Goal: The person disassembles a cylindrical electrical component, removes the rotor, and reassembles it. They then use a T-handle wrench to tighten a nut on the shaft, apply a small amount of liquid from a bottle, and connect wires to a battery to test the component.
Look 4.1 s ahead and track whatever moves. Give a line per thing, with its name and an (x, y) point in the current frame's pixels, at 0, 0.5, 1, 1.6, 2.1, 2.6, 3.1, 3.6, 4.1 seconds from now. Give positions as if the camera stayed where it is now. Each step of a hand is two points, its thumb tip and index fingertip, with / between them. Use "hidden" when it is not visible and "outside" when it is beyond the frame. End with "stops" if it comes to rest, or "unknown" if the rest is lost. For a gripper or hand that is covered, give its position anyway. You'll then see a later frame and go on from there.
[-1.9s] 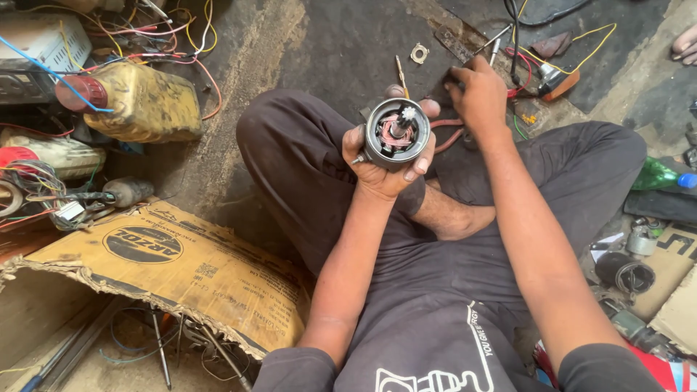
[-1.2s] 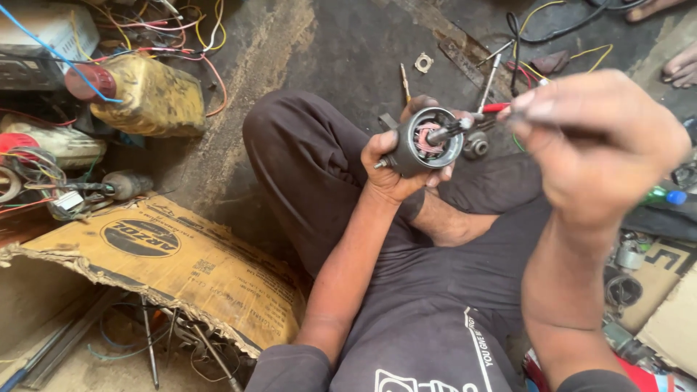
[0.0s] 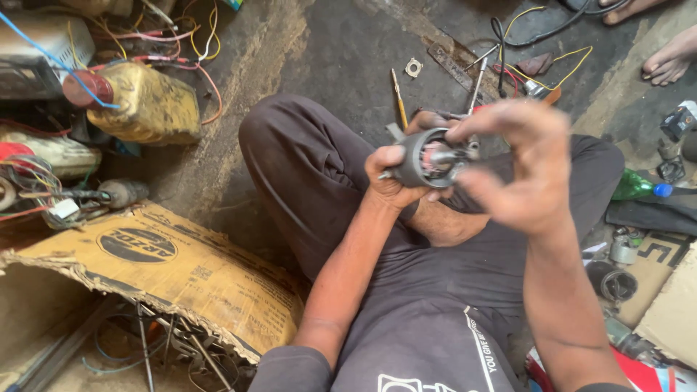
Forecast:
cylindrical grey starter motor body: (425, 159) (383, 154) (378, 169) (374, 169) (382, 164) (405, 176) stops
round silver motor end cap: (471, 149) (471, 149) (471, 149) (477, 137) (439, 89) stops
left hand: (387, 145)/(433, 119) (340, 150)/(383, 118) (340, 164)/(384, 132) (334, 167)/(377, 135) (340, 162)/(385, 131) (359, 168)/(408, 136) stops
right hand: (473, 162)/(507, 118) (402, 76)/(412, 59) (501, 122)/(501, 113) (459, 145)/(478, 143) (435, 89)/(448, 74) (452, 92)/(454, 86) (444, 106)/(447, 91) (440, 109)/(442, 90) (441, 96)/(452, 81)

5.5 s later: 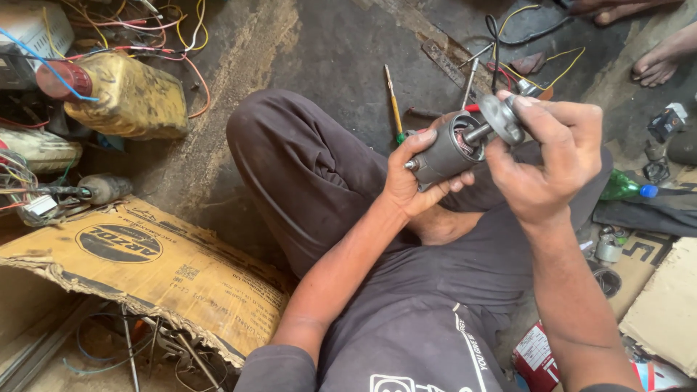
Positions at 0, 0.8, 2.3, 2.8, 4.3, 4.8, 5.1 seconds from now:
cylindrical grey starter motor body: (446, 152) (449, 185) (436, 200) (445, 234) (468, 278) (482, 251) (495, 233)
round silver motor end cap: (500, 119) (497, 158) (477, 193) (462, 241) (469, 283) (482, 260) (494, 233)
left hand: (426, 131)/(464, 116) (441, 159)/(459, 163) (437, 176)/(461, 181) (427, 212)/(474, 222) (465, 239)/(515, 262) (462, 192)/(489, 211) (477, 195)/(518, 204)
right hand: (501, 122)/(522, 102) (494, 167)/(515, 148) (484, 216)/(474, 172) (462, 265)/(455, 210) (440, 318)/(478, 254) (451, 271)/(489, 225) (463, 247)/(516, 210)

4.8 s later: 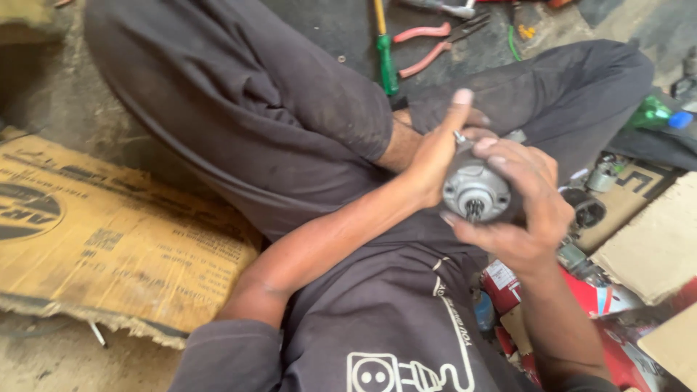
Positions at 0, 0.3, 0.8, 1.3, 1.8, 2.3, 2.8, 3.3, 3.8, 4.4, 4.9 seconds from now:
cylindrical grey starter motor body: (477, 183) (497, 164) (496, 171) (499, 172) (480, 135) outside outside (342, 13) (416, 70) (437, 93) (439, 93)
round silver motor end cap: (476, 193) (496, 164) (496, 176) (499, 178) (482, 136) outside outside (323, 9) (414, 71) (439, 93) (444, 95)
long steel bolt: hidden hidden hidden hidden hidden hidden hidden hidden hidden (507, 112) (492, 114)
left hand: (461, 107)/(490, 130) (481, 113)/(529, 125) (474, 121)/(524, 141) (480, 118)/(530, 135) (496, 183)/(509, 112) (348, 28)/outside outside (353, 28)/outside (433, 103)/(438, 40) (455, 132)/(456, 68) (459, 132)/(461, 70)
right hand: (441, 210)/(496, 160) (457, 182)/(530, 138) (465, 194)/(526, 150) (464, 197)/(540, 158) (575, 159)/(595, 106) (427, 34)/outside (524, 17)/(526, 3) outside outside (526, 119)/(541, 103) (492, 122)/(505, 117)

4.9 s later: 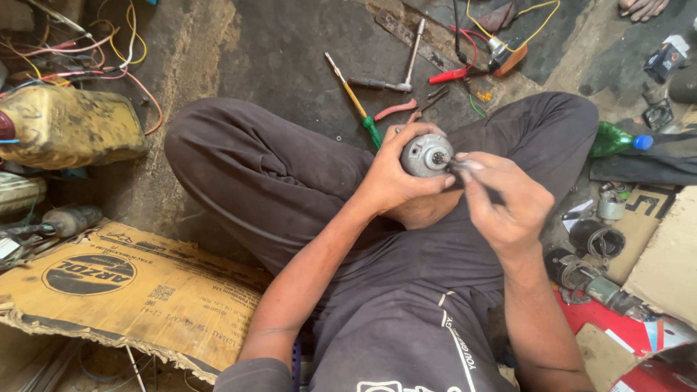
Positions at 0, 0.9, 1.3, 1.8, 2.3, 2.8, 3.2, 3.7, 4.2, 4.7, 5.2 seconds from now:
cylindrical grey starter motor body: (425, 155) (434, 161) (433, 163) (434, 166) (435, 168) (436, 182) (439, 187) (445, 175) (450, 167) (449, 164) (462, 177)
round silver motor end cap: (429, 156) (439, 161) (439, 163) (441, 166) (442, 168) (443, 183) (442, 188) (447, 176) (453, 167) (451, 164) (465, 178)
ratchet wrench with socket extension: (406, 82) (406, 82) (406, 82) (406, 82) (406, 82) (409, 68) (480, 92) (631, 134) (552, 188) (523, 188) (554, 235)
left hand: (449, 184)/(438, 135) (448, 191)/(441, 135) (449, 192)/(440, 139) (447, 194)/(441, 142) (448, 196)/(443, 145) (440, 209)/(451, 164) (443, 210)/(457, 172) (459, 198)/(460, 153) (465, 191)/(462, 150) (465, 189)/(462, 149) (471, 197)/(474, 166)
right hand: (466, 171)/(473, 165) (465, 176)/(470, 161) (462, 176)/(468, 164) (457, 179)/(468, 173) (462, 181)/(469, 169) (402, 92)/(397, 73) (475, 104)/(479, 82) (598, 131)/(631, 115) (541, 198)/(553, 160) (528, 195)/(531, 168) (530, 225)/(547, 203)

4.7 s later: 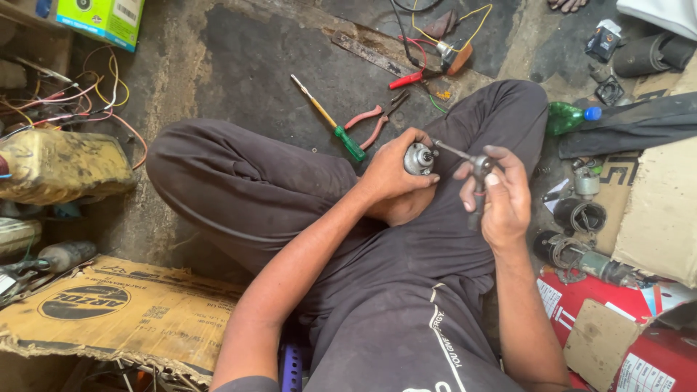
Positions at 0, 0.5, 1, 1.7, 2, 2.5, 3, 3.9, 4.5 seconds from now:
cylindrical grey starter motor body: (417, 159) (431, 170) (435, 172) (438, 176) (441, 172) stops
round silver motor end cap: (419, 159) (434, 170) (438, 172) (442, 175) (445, 172) stops
ratchet wrench with socket extension: (478, 164) (514, 202) (509, 198) (509, 196) (497, 189) (497, 186) (485, 187) (492, 189) (513, 190)
left hand: (435, 180)/(426, 143) (442, 187)/(440, 157) (445, 193)/(448, 164) (445, 194)/(449, 165) (449, 196)/(452, 165) (451, 199)/(453, 161) (454, 200)/(454, 160) (453, 194)/(452, 156) (447, 192)/(454, 158)
right hand: (491, 175)/(489, 150) (498, 202)/(510, 180) (500, 200)/(503, 193) (500, 206)/(501, 190) (502, 199)/(498, 182) (499, 197)/(503, 179) (494, 196)/(495, 182) (488, 194)/(493, 182) (488, 203)/(484, 186)

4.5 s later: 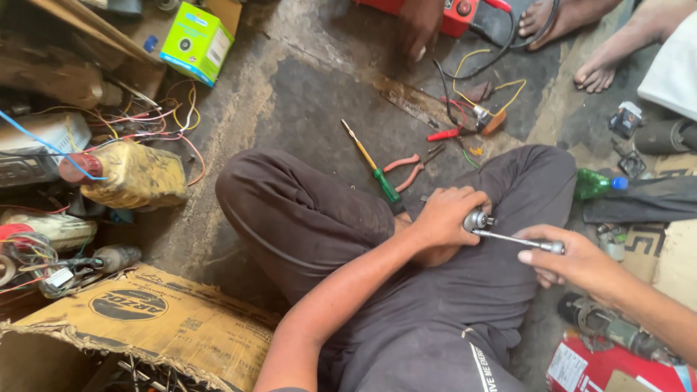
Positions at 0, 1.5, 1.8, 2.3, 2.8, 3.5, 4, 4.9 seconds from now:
ratchet wrench with socket extension: (547, 246) (521, 250) (526, 251) (517, 252) (533, 260) (515, 249) (548, 251) (541, 259)
left hand: (477, 242)/(486, 211) (485, 252)/(486, 215) (489, 256)/(490, 216) (488, 255)/(490, 219) (488, 254)/(490, 219) (486, 250)/(490, 218) stops
right hand: (518, 257)/(514, 240) (523, 258)/(527, 248) (524, 259)/(528, 246) (518, 259)/(524, 252) (515, 263)/(525, 248) (521, 260)/(522, 249) (531, 255)/(535, 229) (535, 257)/(534, 253)

